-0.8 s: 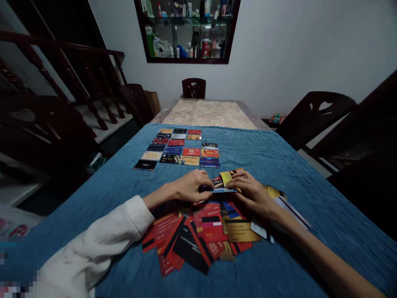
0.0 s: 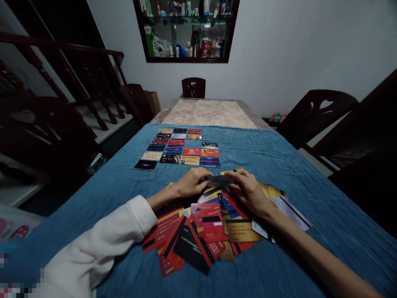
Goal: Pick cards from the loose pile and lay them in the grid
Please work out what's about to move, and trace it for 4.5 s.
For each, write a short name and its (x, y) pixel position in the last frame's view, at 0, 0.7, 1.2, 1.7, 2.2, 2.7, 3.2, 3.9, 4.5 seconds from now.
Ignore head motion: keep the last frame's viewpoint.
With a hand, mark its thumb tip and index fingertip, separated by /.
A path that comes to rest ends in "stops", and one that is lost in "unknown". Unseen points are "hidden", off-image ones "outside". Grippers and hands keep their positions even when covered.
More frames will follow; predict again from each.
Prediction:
light blue picture card: (220, 180) (220, 175) (213, 174) (211, 173) (209, 171) (208, 166) (214, 161) (214, 139) (213, 137)
left hand: (208, 181)/(214, 180) (211, 180)/(217, 175) (211, 173)/(213, 174) (203, 172)/(205, 173) (203, 172)/(199, 170) (207, 174)/(208, 164) (211, 167)/(211, 158) (211, 144)/(209, 140) (209, 142)/(208, 139)
right hand: (230, 184)/(224, 175) (231, 169)/(224, 170) (217, 170)/(213, 171) (218, 173)/(213, 166) (215, 178)/(212, 164) (218, 176)/(213, 163) (219, 169)/(213, 155) (220, 146)/(216, 139) (219, 141)/(215, 140)

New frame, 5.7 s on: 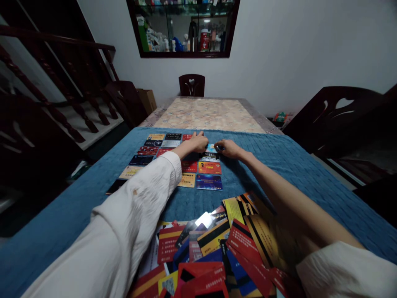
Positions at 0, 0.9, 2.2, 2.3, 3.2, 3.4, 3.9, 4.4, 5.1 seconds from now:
gold card: (261, 234) (261, 234) (261, 234) (261, 234) (243, 253) (243, 254) (245, 245) (244, 233) (242, 229)
left hand: (205, 150)/(204, 149) (207, 152)/(212, 152) (249, 253)/(250, 237) (246, 254)/(250, 235) (226, 238)/(228, 237) (226, 239)/(225, 238) (224, 224)/(222, 228) (218, 216)/(234, 209) (216, 213)/(232, 202)
right hand: (219, 151)/(214, 150) (223, 150)/(216, 142) (252, 217)/(246, 211) (250, 223)/(244, 214) (246, 241)/(238, 227) (247, 240)/(239, 231) (257, 230)/(245, 224) (258, 222)/(247, 211) (252, 222)/(241, 205)

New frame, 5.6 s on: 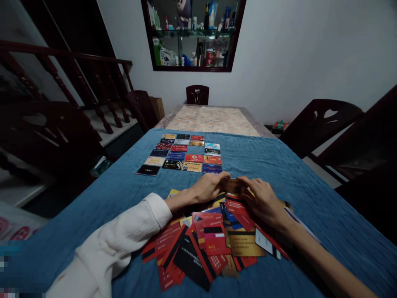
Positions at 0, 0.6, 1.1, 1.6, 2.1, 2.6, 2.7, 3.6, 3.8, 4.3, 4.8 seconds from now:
gold card: (233, 185) (231, 183) (219, 164) (204, 141) (199, 139) (198, 140) stops
left hand: (220, 188)/(230, 180) (221, 189)/(230, 175) (210, 172)/(217, 160) (197, 148)/(202, 140) (193, 144)/(196, 140) (191, 146)/(194, 143) (191, 146)/(194, 144) (191, 146)/(194, 147) (191, 146)/(194, 147) (193, 146)/(198, 144) (204, 158)/(209, 155)
right hand: (243, 192)/(237, 180) (243, 189)/(238, 177) (229, 173)/(225, 161) (213, 149)/(209, 140) (205, 145)/(204, 142) (203, 146)/(203, 143) (203, 146)/(202, 143) (203, 146)/(202, 145) (203, 146)/(202, 145) (209, 147)/(206, 142) (222, 155)/(218, 153)

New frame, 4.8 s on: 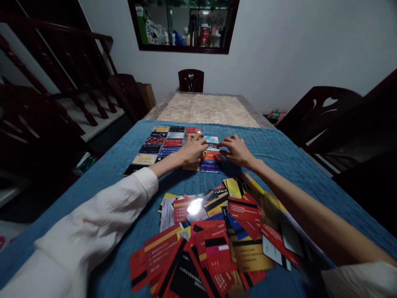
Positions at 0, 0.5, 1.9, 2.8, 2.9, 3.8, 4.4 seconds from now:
red card: (243, 210) (243, 210) (234, 203) (231, 188) (231, 188) (228, 180) (203, 176)
left hand: (201, 155)/(207, 151) (228, 193)/(234, 187) (226, 213)/(228, 208) (219, 192)/(226, 195) (219, 192)/(225, 194) (215, 186)/(224, 184) (195, 175)/(202, 170)
right hand: (221, 151)/(216, 148) (241, 179)/(236, 177) (244, 211)/(235, 203) (247, 193)/(237, 184) (246, 193)/(238, 184) (240, 178)/(237, 179) (205, 173)/(198, 169)

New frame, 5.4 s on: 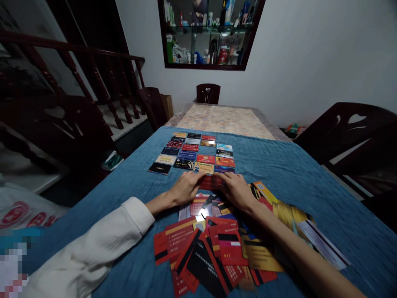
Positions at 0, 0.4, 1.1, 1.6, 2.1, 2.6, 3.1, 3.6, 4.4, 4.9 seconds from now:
red card: (210, 182) (209, 178) (198, 158) (192, 145) stops
left hand: (198, 186)/(206, 177) (199, 182)/(209, 170) (189, 164)/(196, 153) (183, 151)/(188, 144) (183, 150)/(186, 146) (183, 150)/(186, 149) (183, 150)/(187, 150) (183, 150)/(186, 151) (184, 148)/(187, 149) (199, 151)/(200, 154)
right hand: (219, 185)/(211, 176) (217, 185)/(212, 169) (206, 166)/(204, 155) (199, 151)/(198, 147) (197, 151)/(197, 150) (196, 152)/(196, 150) (197, 152)/(196, 151) (198, 152)/(196, 151) (200, 150)/(197, 147) (220, 155)/(217, 157)

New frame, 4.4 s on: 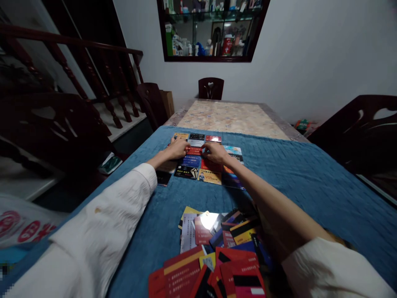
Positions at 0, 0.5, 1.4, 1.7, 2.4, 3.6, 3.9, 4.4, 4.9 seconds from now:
yellow card: hidden hidden (274, 224) (269, 220) (263, 210) (237, 196) (238, 195) (235, 194) (238, 192)
left hand: (186, 151)/(189, 152) (204, 156)/(205, 160) (274, 236)/(267, 224) (270, 235)/(260, 220) (258, 218)/(252, 214) (220, 197)/(234, 189) (221, 198)/(235, 189) (221, 198)/(233, 188) (221, 197)/(234, 185)
right hand: (204, 153)/(201, 149) (229, 161)/(225, 162) (265, 197)/(257, 199) (264, 199)/(254, 201) (268, 204)/(249, 198) (252, 195)/(242, 188) (250, 198)/(241, 190) (246, 197)/(239, 187) (249, 197)/(241, 183)

